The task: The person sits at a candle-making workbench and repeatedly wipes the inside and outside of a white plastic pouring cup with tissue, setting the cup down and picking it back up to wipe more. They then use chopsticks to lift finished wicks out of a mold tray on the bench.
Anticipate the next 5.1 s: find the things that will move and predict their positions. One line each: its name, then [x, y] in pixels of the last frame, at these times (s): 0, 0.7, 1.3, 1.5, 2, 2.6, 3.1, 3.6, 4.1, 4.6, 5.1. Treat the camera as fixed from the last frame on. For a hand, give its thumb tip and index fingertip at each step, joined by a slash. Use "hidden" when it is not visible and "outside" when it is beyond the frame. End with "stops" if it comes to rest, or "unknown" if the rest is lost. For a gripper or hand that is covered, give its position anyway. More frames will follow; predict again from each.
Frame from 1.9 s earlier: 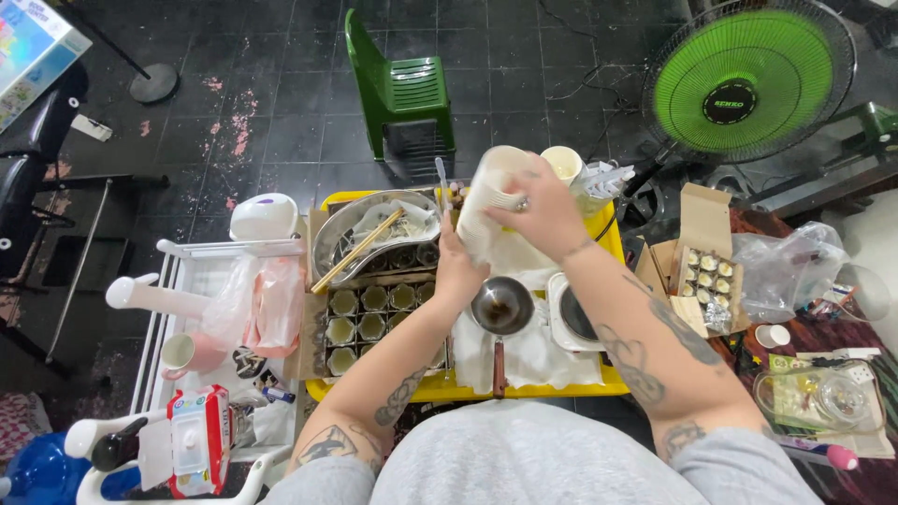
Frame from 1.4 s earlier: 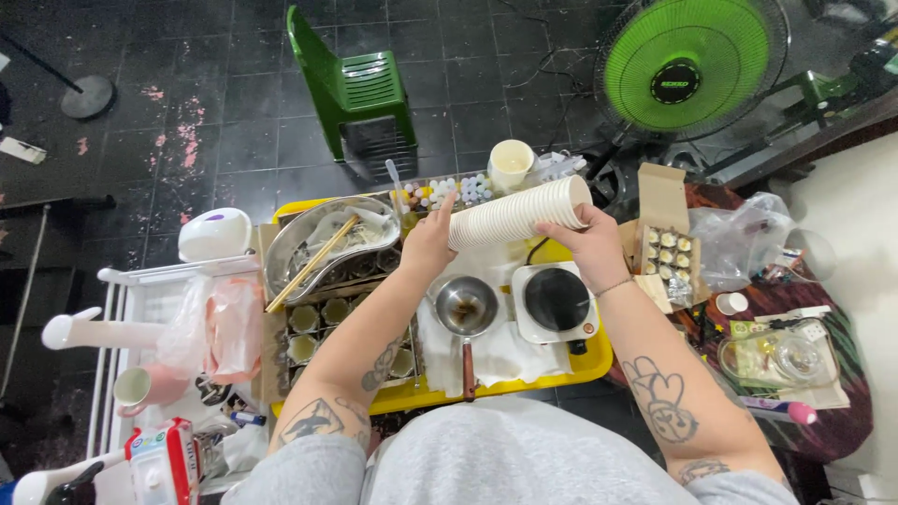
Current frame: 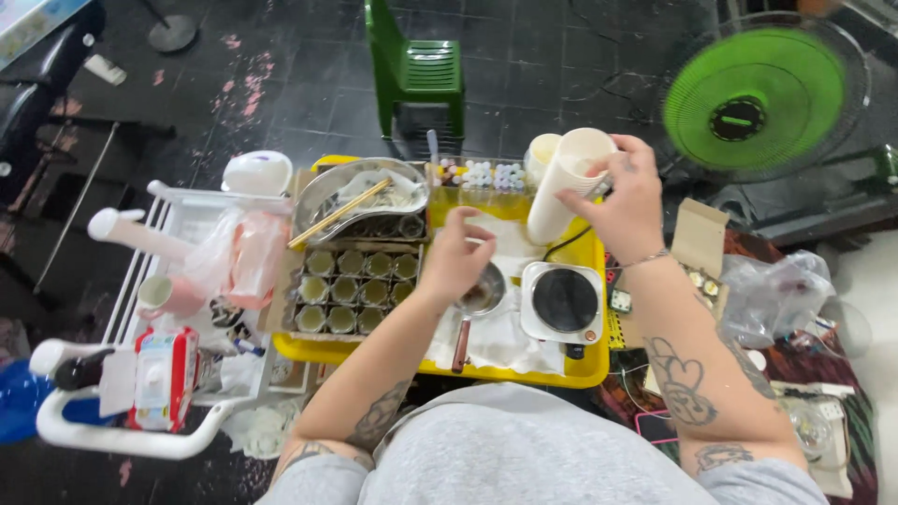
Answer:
pair of wooden chopsticks: [340, 213] [340, 213] [340, 213] [337, 231] [323, 225] [376, 237] [423, 230] [432, 235] [421, 233] [420, 233] [397, 235]
left hand: [490, 242]/[474, 211] [321, 302]/[317, 284] [310, 282]/[306, 270] [326, 263]/[308, 254] [307, 253]/[304, 252] [341, 256]/[328, 236] [371, 205]/[362, 203] [368, 201]/[366, 202] [367, 206]/[369, 202] [369, 200]/[371, 200] [362, 195]/[364, 196]
right hand: [560, 198]/[594, 177] [565, 215]/[642, 177] [427, 310]/[460, 267] [396, 341]/[415, 292] [423, 325]/[435, 295] [376, 240]/[384, 242] [447, 231]/[441, 233] [453, 241]/[448, 241] [440, 236]/[434, 238] [437, 239]/[430, 241] [407, 254]/[407, 254]

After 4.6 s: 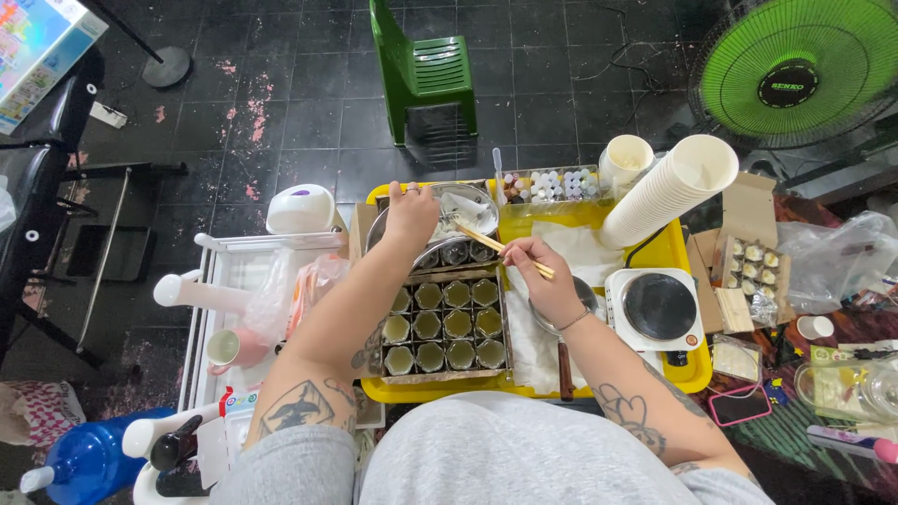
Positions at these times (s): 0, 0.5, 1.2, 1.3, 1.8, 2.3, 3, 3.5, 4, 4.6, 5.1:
pair of wooden chopsticks: [504, 250] [482, 254] [510, 333] [514, 343] [513, 369] [519, 374] [505, 381] [503, 392] [509, 396] [525, 390] [521, 392]
small candle wick with metal tab: hidden hidden [440, 269] [443, 273] [447, 293] [442, 306] [452, 314] [456, 319] [462, 320] [449, 338] [448, 334]
left hand: [425, 212]/[426, 211] [419, 208]/[421, 209] [433, 264]/[427, 265] [434, 271]/[428, 271] [439, 291]/[431, 292] [436, 299]/[429, 302] [448, 314]/[440, 316] [450, 326]/[442, 325] [457, 330]/[454, 328] [452, 334]/[447, 326] [449, 350]/[446, 349]
right hand: [515, 253]/[506, 255] [485, 270]/[483, 270] [518, 360]/[528, 361] [520, 374]/[534, 374] [521, 400]/[534, 403] [534, 414]/[546, 403] [504, 406]/[503, 400] [507, 408]/[490, 413] [513, 414]/[496, 416] [546, 400]/[542, 391] [539, 402]/[535, 394]

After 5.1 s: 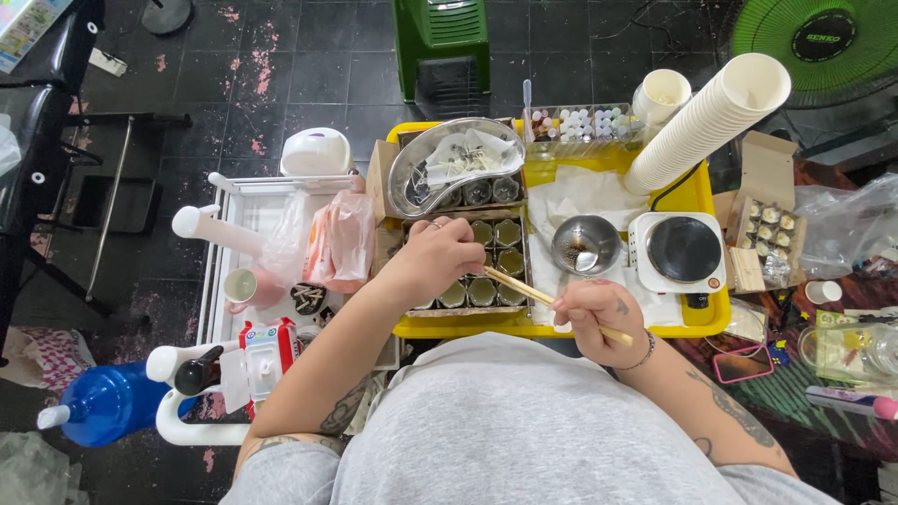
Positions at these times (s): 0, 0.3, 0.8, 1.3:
small candle wick with metal tab: [477, 254] [477, 252] [479, 265] [479, 278]
left hand: [477, 271]/[474, 270] [467, 252]/[471, 243] [475, 276]/[476, 261] [486, 270]/[484, 263]
right hand: [572, 311]/[569, 303] [579, 302]/[575, 296] [596, 297]/[589, 284] [566, 323]/[563, 317]

